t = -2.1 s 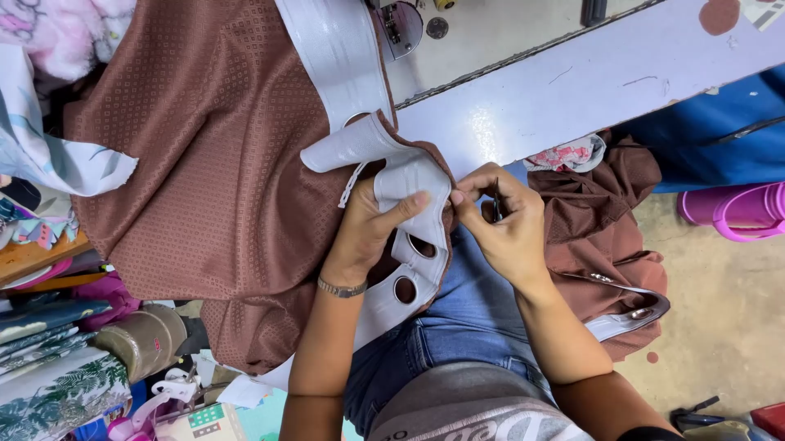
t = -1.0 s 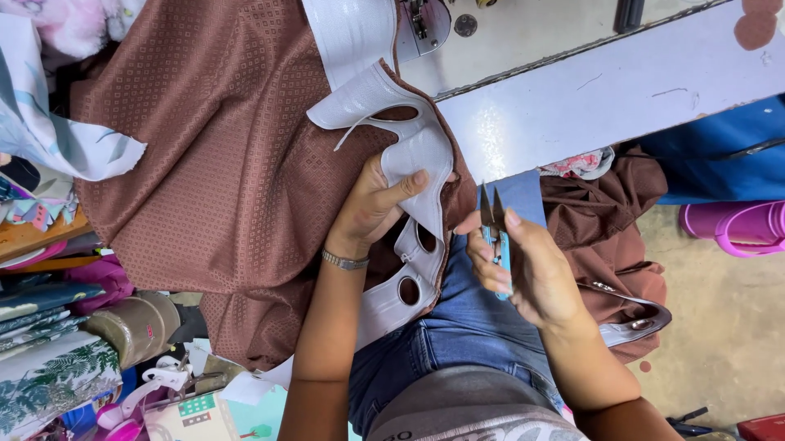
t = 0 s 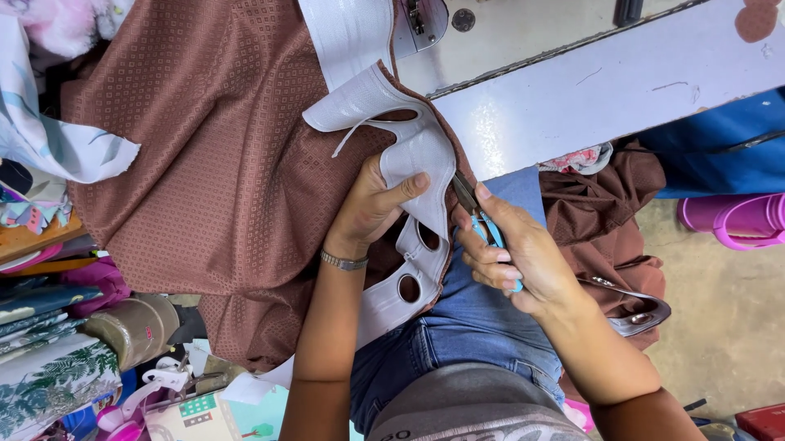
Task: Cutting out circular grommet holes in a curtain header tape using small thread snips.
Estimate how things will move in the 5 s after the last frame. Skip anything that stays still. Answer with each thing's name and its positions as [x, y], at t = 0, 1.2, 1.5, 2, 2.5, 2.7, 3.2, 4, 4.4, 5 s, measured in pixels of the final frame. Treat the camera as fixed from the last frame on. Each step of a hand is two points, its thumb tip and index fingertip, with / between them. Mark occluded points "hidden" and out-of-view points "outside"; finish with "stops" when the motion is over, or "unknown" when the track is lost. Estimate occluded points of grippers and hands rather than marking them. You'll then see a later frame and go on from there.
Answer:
blue-handled thread snips: [481, 219] [494, 236] [493, 189] [488, 193] [484, 181] [478, 182] [466, 216] [461, 208] [462, 209] [472, 209]
right hand: [478, 186]/[462, 225] [500, 217]/[465, 238] [447, 185]/[460, 171] [449, 180]/[458, 184] [451, 162]/[457, 169] [443, 169]/[449, 172] [464, 187]/[453, 232] [456, 172]/[455, 219] [456, 172]/[457, 223] [467, 172]/[469, 219]

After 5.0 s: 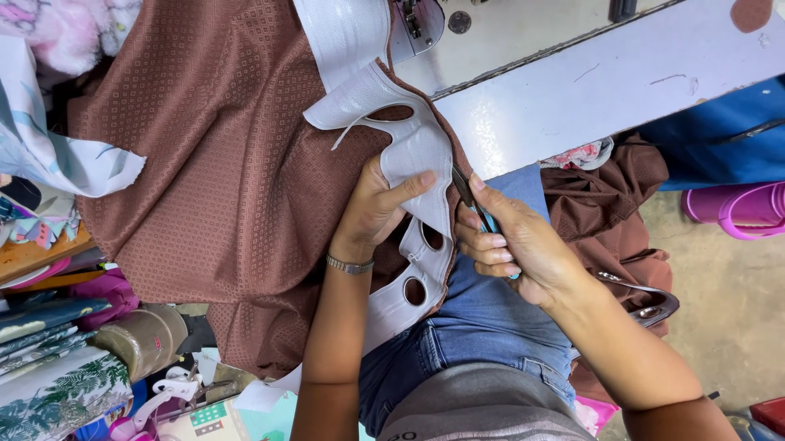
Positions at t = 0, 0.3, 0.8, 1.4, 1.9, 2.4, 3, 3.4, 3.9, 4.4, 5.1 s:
brown curtain with white grommet tape: [270, 164] [270, 165] [272, 167] [271, 169] [271, 167] [270, 167] [253, 175] [239, 200] [222, 194] [245, 186] [241, 187]
blue-handled thread snips: [477, 211] [479, 213] [506, 187] [496, 181] [508, 165] [526, 188] [468, 268] [420, 283] [489, 251] [487, 261] [449, 199]
left hand: [432, 172]/[436, 149] [431, 176]/[433, 151] [433, 178]/[436, 152] [429, 172]/[436, 151] [425, 161]/[426, 150] [426, 173]/[426, 141] [332, 184]/[333, 148] [188, 262]/[83, 240] [337, 122]/[283, 84] [396, 178]/[380, 154] [431, 216]/[398, 142]
right hand: [471, 174]/[474, 221] [468, 179]/[474, 226] [440, 192]/[459, 158] [452, 174]/[457, 177] [471, 157]/[474, 156] [488, 179]/[487, 175] [427, 264]/[442, 264] [385, 293]/[401, 286] [467, 263]/[464, 259] [462, 266]/[475, 271] [424, 192]/[441, 192]

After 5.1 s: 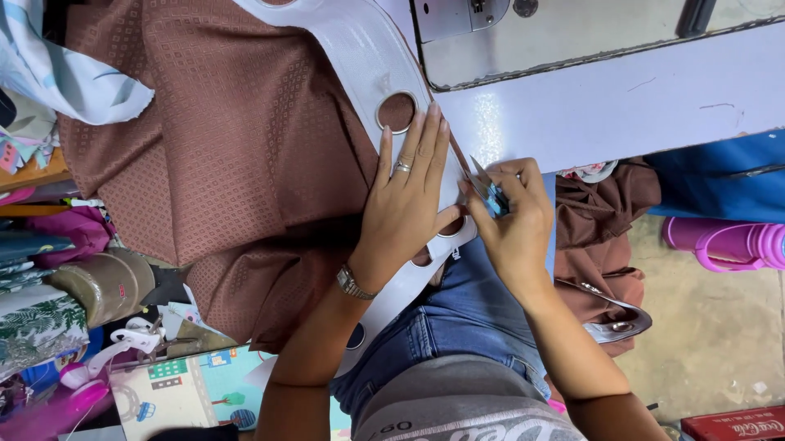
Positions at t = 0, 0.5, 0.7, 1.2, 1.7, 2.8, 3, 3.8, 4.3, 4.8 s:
brown curtain with white grommet tape: [270, 142] [269, 136] [269, 136] [269, 136] [268, 129] [272, 130] [271, 131] [277, 125] stops
blue-handled thread snips: [491, 192] [484, 183] [474, 185] [497, 192] [522, 188] [512, 195] [517, 197] [498, 206] [499, 211] [508, 192]
left hand: [458, 206]/[449, 123] [461, 199]/[448, 120] [460, 197]/[448, 121] [464, 202]/[448, 119] [485, 197]/[447, 98] [456, 155]/[439, 109] [454, 159]/[441, 107] [454, 161]/[445, 109] [454, 160]/[445, 108] [463, 165]/[448, 110]
right hand: [466, 180]/[483, 183] [465, 181]/[485, 181] [469, 183]/[481, 182] [483, 191]/[493, 188] [502, 181]/[503, 184] [474, 195]/[492, 179] [464, 199]/[487, 181] [496, 205]/[499, 199] [474, 219]/[474, 222] [484, 191]/[479, 193]

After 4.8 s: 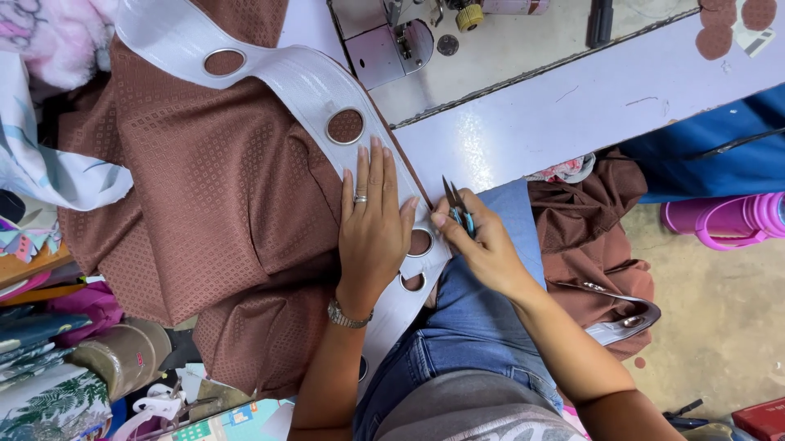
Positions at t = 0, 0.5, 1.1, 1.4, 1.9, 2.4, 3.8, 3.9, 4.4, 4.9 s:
blue-handled thread snips: [459, 213] [460, 215] [469, 229] [481, 214] [436, 175] [434, 174] [429, 171] [426, 171] [442, 173] [437, 167]
left hand: [415, 195]/[391, 150] [422, 198]/[395, 153] [431, 208]/[407, 160] [432, 206]/[405, 159] [430, 208]/[403, 161] [430, 208]/[401, 160] [427, 209]/[401, 160] [424, 211]/[403, 162] [429, 207]/[400, 159] [430, 208]/[400, 160]
right hand: [436, 215]/[434, 218] [442, 217]/[447, 213] [451, 227]/[455, 227] [455, 208]/[464, 206] [421, 182]/[437, 179] [421, 180]/[436, 175] [419, 179]/[435, 176] [423, 180]/[436, 175] [431, 175]/[438, 172] [421, 181]/[424, 174]

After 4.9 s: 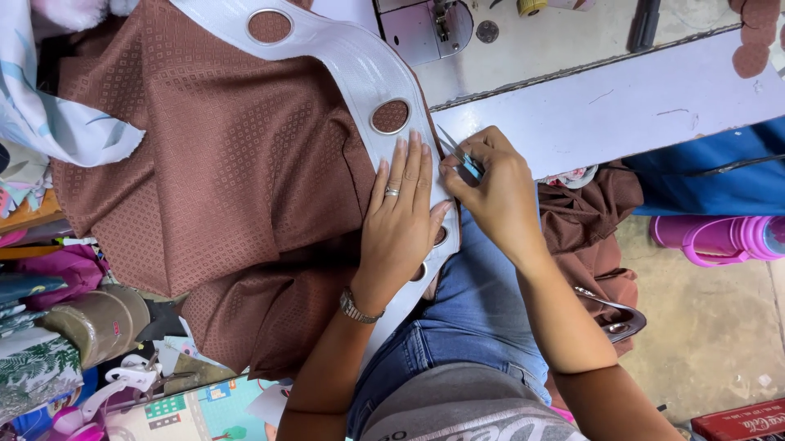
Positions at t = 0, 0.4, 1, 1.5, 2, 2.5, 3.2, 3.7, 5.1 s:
blue-handled thread snips: [465, 158] [445, 161] [452, 164] [453, 164] [446, 163] [461, 168] [446, 162] stops
left hand: [453, 199]/[429, 146] [439, 203]/[429, 151] [445, 202]/[428, 150] [448, 201]/[428, 149] [440, 203]/[429, 150] [449, 200]/[427, 148] [443, 202]/[428, 149] stops

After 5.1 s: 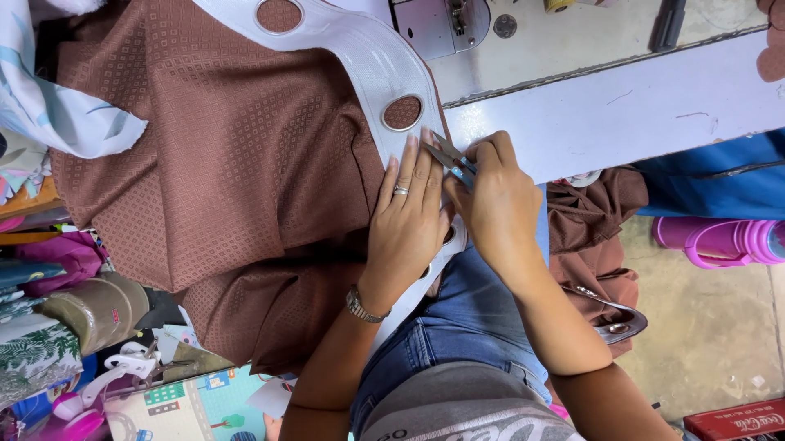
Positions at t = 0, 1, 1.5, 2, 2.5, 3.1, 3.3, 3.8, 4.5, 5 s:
blue-handled thread snips: [455, 163] [463, 167] [454, 165] [462, 163] [471, 166] [476, 160] [469, 154] [471, 154] [467, 157] [452, 155]
left hand: [447, 202]/[440, 150] [456, 202]/[440, 147] [445, 204]/[440, 152] [454, 201]/[439, 147] [459, 200]/[439, 147] [464, 200]/[442, 145] [464, 202]/[439, 148] [463, 203]/[439, 148] [460, 205]/[439, 149] [453, 208]/[437, 155]
right hand: [460, 176]/[471, 164] [457, 178]/[468, 166] [457, 178]/[469, 166] [460, 176]/[469, 166] [468, 175]/[474, 166] [458, 160]/[475, 154] [460, 160]/[472, 153] [461, 160]/[472, 150] [452, 166]/[465, 159] [453, 169]/[466, 155]

